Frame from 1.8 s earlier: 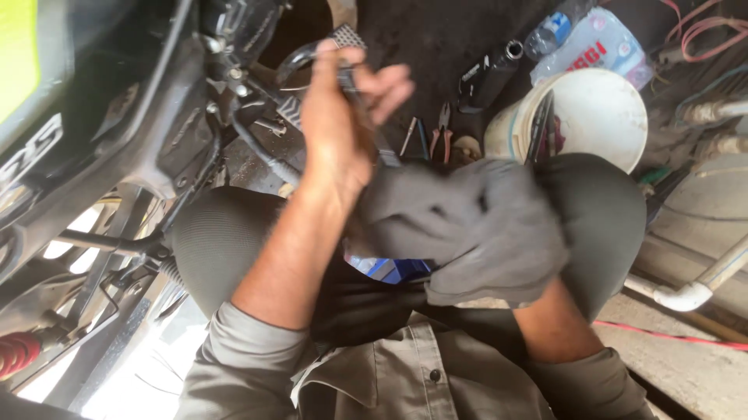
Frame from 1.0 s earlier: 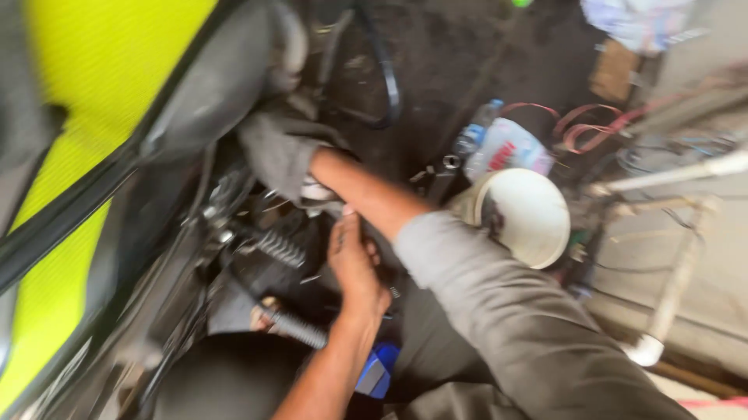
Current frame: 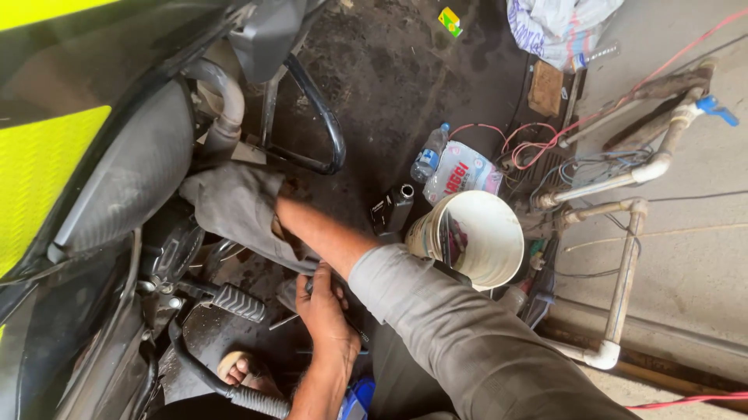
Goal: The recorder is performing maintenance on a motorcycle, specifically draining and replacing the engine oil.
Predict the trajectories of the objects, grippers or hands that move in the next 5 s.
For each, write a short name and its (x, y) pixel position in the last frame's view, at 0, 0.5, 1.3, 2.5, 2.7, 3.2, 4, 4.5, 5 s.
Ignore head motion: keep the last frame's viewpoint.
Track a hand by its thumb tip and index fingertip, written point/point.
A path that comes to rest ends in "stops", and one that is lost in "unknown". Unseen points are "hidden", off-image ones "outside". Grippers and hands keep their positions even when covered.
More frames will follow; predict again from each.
gray cloth rag: (237, 204) (225, 196) (219, 200) (418, 343) (367, 381) (357, 395) stops
left hand: (322, 263)/(326, 267) (321, 259)/(322, 253) (320, 256)/(320, 252) (370, 342)/(370, 321) (257, 329)/(325, 286) (240, 349)/(281, 285) (232, 347)/(280, 279) (255, 324)/(298, 274) (275, 308)/(290, 276)
right hand: (220, 214)/(226, 207) (211, 223)/(209, 213) (216, 204)/(210, 193) (357, 347)/(347, 334) (367, 398)/(356, 387) (354, 286)/(345, 272) (321, 326)/(304, 306) (318, 330)/(316, 327) (321, 308)/(323, 303)

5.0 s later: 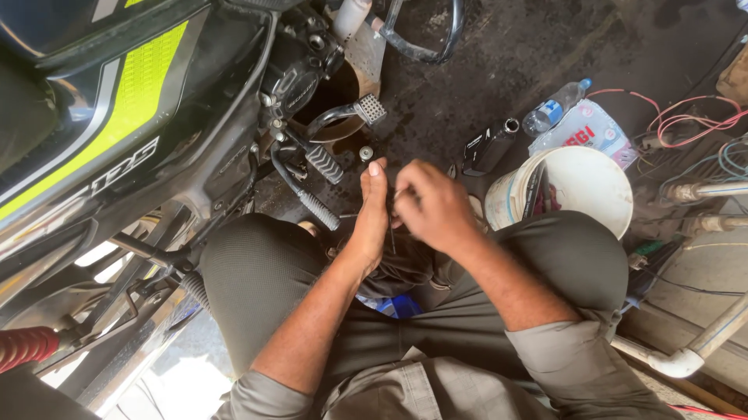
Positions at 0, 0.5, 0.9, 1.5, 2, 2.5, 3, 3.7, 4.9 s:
oil dipstick cap: (392, 216) (396, 203) (433, 108) hidden hidden hidden hidden hidden hidden
left hand: (370, 169)/(385, 160) (356, 168)/(391, 161) (369, 176)/(385, 177) (432, 215)/(411, 201) (437, 201)/(422, 179) (417, 208)/(417, 195) (419, 203)/(419, 197) stops
right hand: (405, 191)/(410, 188) (419, 183)/(413, 157) (425, 122)/(432, 97) (368, 3)/outside (363, 15)/outside (359, 23)/(355, 6) (351, 28)/(352, 14) (362, 37)/(364, 25) (365, 37)/(365, 29)

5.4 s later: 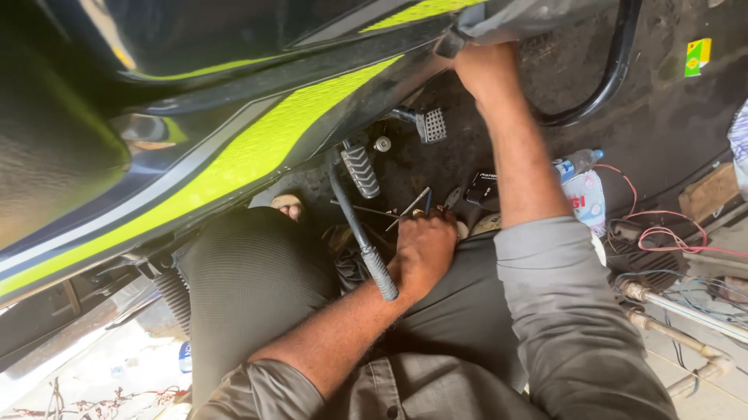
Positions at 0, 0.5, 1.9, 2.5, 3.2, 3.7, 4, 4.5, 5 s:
pink-handled pliers: (450, 209) (450, 209) (450, 209) (456, 195) (460, 168) (508, 166) (482, 147) (450, 81) (436, 73)
left hand: (441, 234)/(439, 230) (440, 233)/(437, 228) (444, 234)/(441, 229) (437, 237)/(428, 233) (455, 230)/(438, 214) (472, 181)/(453, 180) (471, 188)/(457, 181) (442, 167)/(434, 165) (430, 158)/(446, 150)
right hand: (455, 41)/(459, 24) (451, 46)/(458, 30) (485, 105)/(478, 117) (438, 190)/(452, 189) (455, 180)/(459, 177) (524, 158)/(504, 150) (470, 178)/(468, 171) (433, 107)/(450, 88) (412, 97)/(438, 81)

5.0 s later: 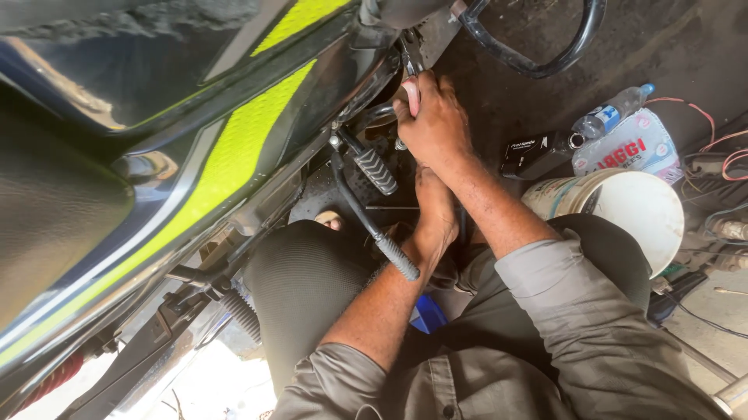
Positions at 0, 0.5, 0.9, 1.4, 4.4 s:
pink-handled pliers: (413, 76) (426, 88) (424, 91) (420, 96) hidden
left hand: (428, 154)/(444, 144) (411, 139)/(447, 122) (398, 139)/(443, 118) (382, 130)/(409, 136) (415, 24)/(430, 19)
right hand: (396, 103)/(416, 83) (407, 120)/(444, 89) (412, 125)/(461, 77) (415, 134)/(443, 78) (479, 38)/(514, 12)

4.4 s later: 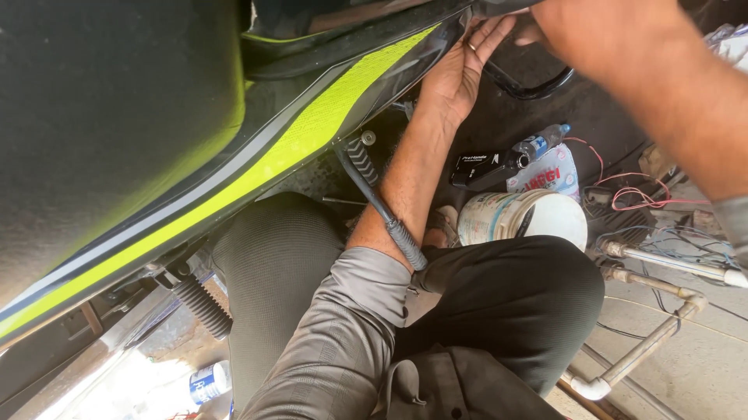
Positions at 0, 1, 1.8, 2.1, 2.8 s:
pink-handled pliers: hidden hidden (502, 61) (498, 183) hidden
left hand: (468, 16)/(482, 14) (485, 20)/(497, 10) (518, 36)/(521, 58) (524, 131)/(492, 131) (481, 202)/(473, 181)
right hand: (540, 39)/(578, 22) (532, 3)/(545, 6) (534, 86)/(556, 54) (488, 202)/(492, 198) (372, 241)/(378, 238)

